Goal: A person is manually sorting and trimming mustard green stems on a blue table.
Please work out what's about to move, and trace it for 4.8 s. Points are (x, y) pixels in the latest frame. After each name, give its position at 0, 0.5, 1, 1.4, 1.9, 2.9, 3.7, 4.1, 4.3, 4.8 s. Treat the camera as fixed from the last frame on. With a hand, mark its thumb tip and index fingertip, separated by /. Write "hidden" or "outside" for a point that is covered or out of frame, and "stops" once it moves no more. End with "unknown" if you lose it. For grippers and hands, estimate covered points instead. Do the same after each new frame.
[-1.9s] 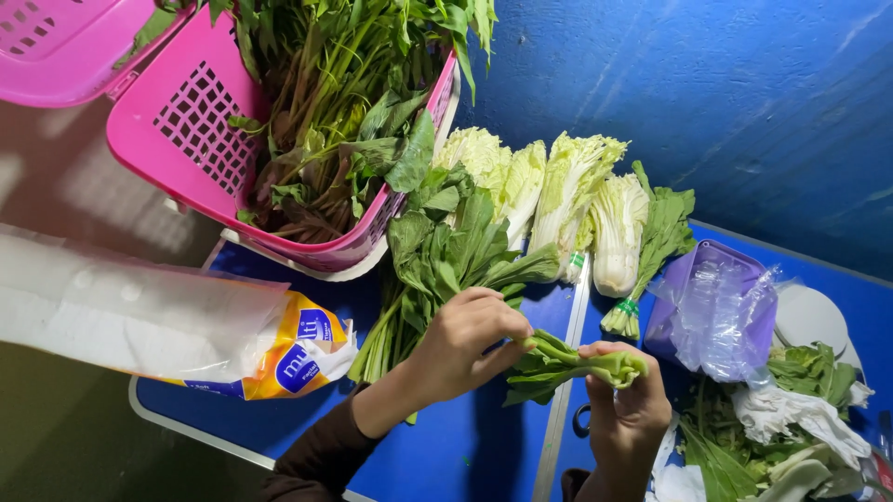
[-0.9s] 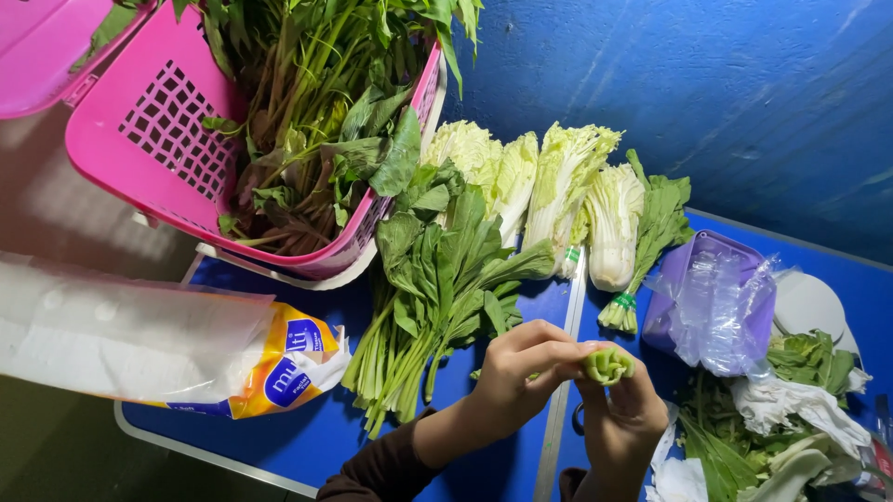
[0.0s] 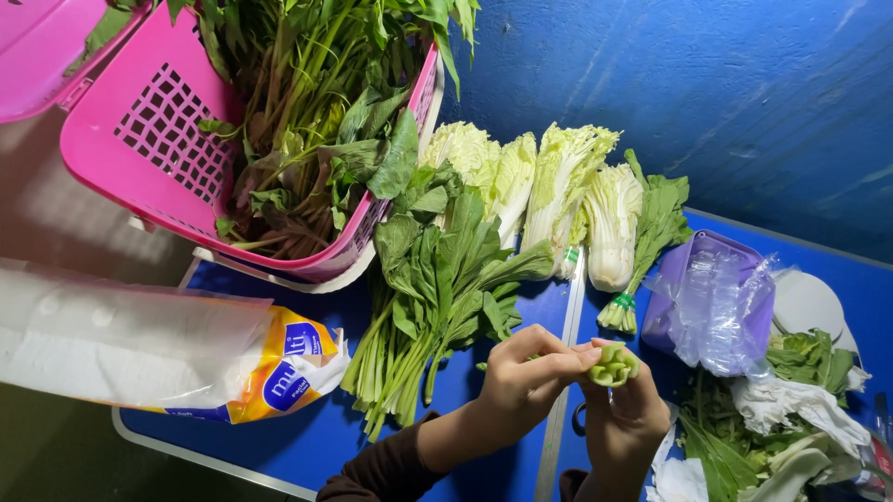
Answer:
bunch of mustard green stems: (606, 367) (593, 364) (597, 360) (595, 358) (593, 360) (595, 359) (580, 351) (581, 366) (575, 371) (593, 365)
left hand: (585, 364)/(592, 358) (573, 357)/(587, 345) (582, 364)/(579, 356) (582, 368)/(577, 357) (581, 363)/(575, 354) (578, 354)/(580, 350) (567, 342)/(557, 353) (572, 357)/(577, 304) (574, 367)/(588, 313) (592, 393)/(615, 326)
right hand: (581, 371)/(603, 346) (576, 371)/(593, 346) (583, 369)/(597, 345) (580, 368)/(597, 345) (577, 369)/(594, 347) (573, 363)/(598, 336) (564, 361)/(596, 316) (559, 369)/(581, 337) (560, 376)/(575, 348) (578, 387)/(597, 347)

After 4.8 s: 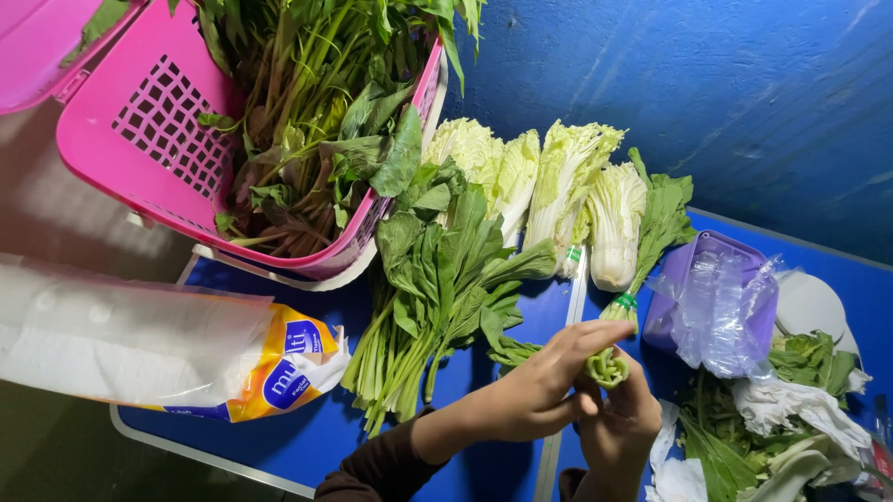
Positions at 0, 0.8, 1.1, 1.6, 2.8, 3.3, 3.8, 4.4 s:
bunch of mustard green stems: (597, 367) (611, 384) (579, 375) (583, 377) (607, 382) (603, 387) (609, 383) (619, 381)
left hand: (597, 396)/(621, 328) (600, 465)/(609, 333) (507, 362)/(497, 304) (407, 383)/(393, 375) (580, 371)/(597, 363) (583, 366)/(591, 351) (586, 369)/(607, 355) (595, 370)/(609, 360)
right hand: (581, 388)/(600, 348) (586, 380)/(601, 355) (616, 371)/(618, 371) (621, 380)/(625, 372) (591, 381)/(606, 362) (575, 380)/(597, 369) (584, 372)/(610, 361) (593, 373)/(617, 361)

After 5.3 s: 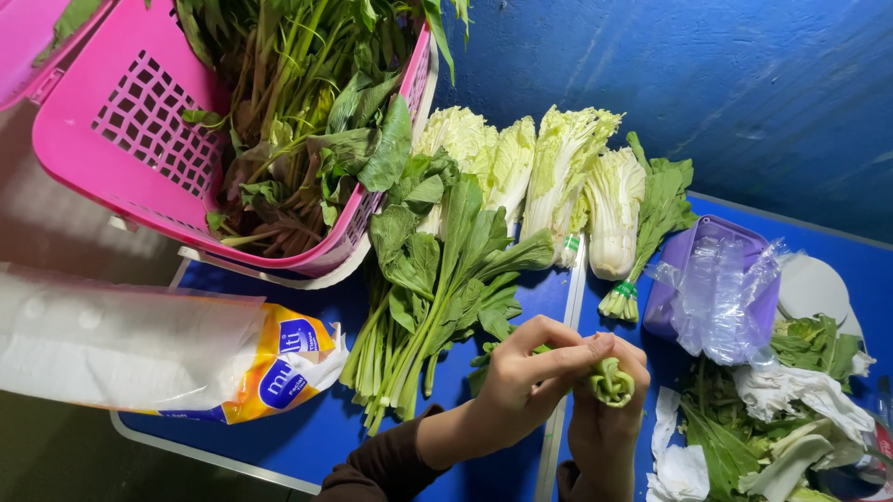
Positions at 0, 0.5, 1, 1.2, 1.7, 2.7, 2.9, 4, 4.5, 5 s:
left hand: (586, 364)/(605, 343) (580, 366)/(591, 362) (590, 370)/(599, 355) (579, 370)/(595, 357) (594, 374)/(599, 374) (598, 371)/(609, 364) (592, 367)/(604, 357) (585, 354)/(597, 349) (597, 392)/(610, 354) (594, 377)/(598, 361)
right hand: (580, 373)/(606, 346) (576, 377)/(608, 336) (594, 376)/(609, 348) (590, 373)/(608, 345) (593, 380)/(615, 358) (592, 364)/(624, 351) (593, 367)/(621, 355) (583, 381)/(616, 337) (593, 380)/(623, 338) (576, 376)/(610, 335)

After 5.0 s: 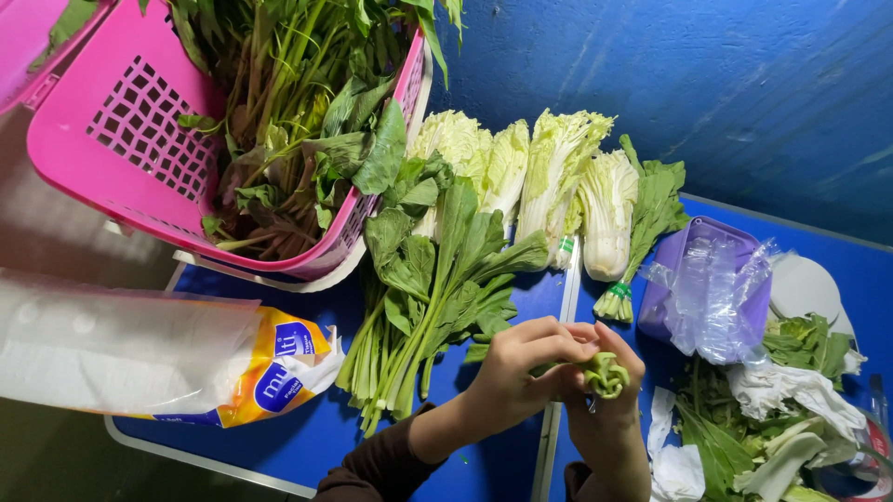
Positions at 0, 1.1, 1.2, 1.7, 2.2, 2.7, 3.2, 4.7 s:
bunch of mustard green stems: (600, 374) (620, 366) (613, 360) (596, 374) (609, 383) (629, 376) (605, 372) (598, 388)
single mustard green stalk: hidden hidden hidden hidden hidden hidden (416, 286) (333, 310)
left hand: (586, 374)/(590, 358) (579, 347)/(614, 324) (575, 337)/(602, 326) (579, 401)/(605, 315) (582, 387)/(570, 366) (589, 452)/(626, 333) (439, 324)/(452, 307) (264, 310)/(318, 299)
right hand: (569, 374)/(602, 333) (666, 390)/(727, 389) (652, 390)/(717, 390) (661, 409)/(703, 397) (674, 422)/(711, 401) (675, 407)/(701, 428) (641, 414)/(673, 421) (632, 420)/(668, 414)

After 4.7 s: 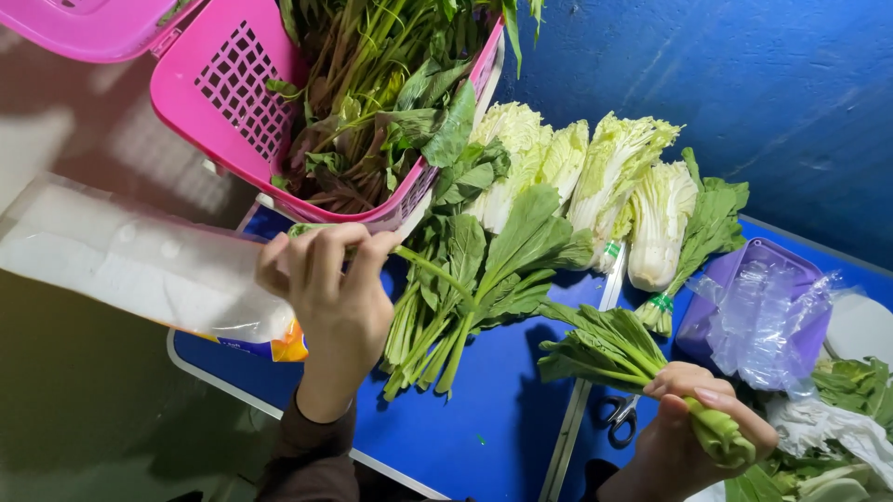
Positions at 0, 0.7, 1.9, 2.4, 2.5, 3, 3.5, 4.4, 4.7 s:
bunch of mustard green stems: (642, 368) (564, 414) (611, 407) (603, 396) (609, 383) (666, 358) (666, 356) (649, 335) (666, 340)
single mustard green stalk: (405, 254) (559, 286) (654, 326) (567, 314) (568, 323) hidden hidden hidden hidden
left hand: (346, 244)/(393, 241) (513, 286)/(557, 274) (586, 345)/(614, 301) (584, 340)/(586, 309) (581, 344)/(586, 298) (623, 345)/(669, 333) (639, 349)/(674, 336) (642, 356)/(670, 330) (671, 378)/(692, 328)
right hand: (674, 401)/(712, 401) (538, 425)/(539, 411) (591, 402)/(592, 366) (588, 386)/(586, 372) (606, 370)/(614, 364) (643, 359)/(668, 340) (663, 378)/(687, 344) (662, 372)/(678, 337) (689, 355)/(697, 318)

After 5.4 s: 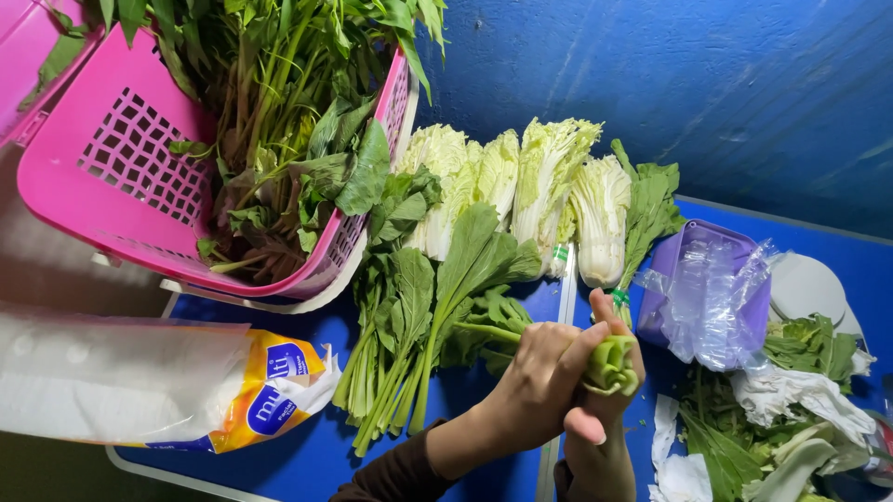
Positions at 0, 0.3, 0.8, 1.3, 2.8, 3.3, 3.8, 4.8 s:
bunch of mustard green stems: (597, 363) (584, 354) (598, 373) (558, 359) (580, 379) (578, 387) (581, 384) (556, 369)
left hand: (596, 437)/(604, 330) (571, 370)/(599, 324) (609, 400)/(615, 346) (568, 380)/(576, 343) (585, 386)/(596, 351) (583, 410)/(598, 362) (579, 407)/(601, 375) (574, 388)/(586, 352)
right hand: (619, 318)/(617, 280) (624, 390)/(617, 340) (620, 366)/(633, 342) (643, 366)/(656, 361) (609, 373)/(625, 381) (609, 372)/(621, 390) (622, 383)/(629, 401) (622, 403)/(625, 410)

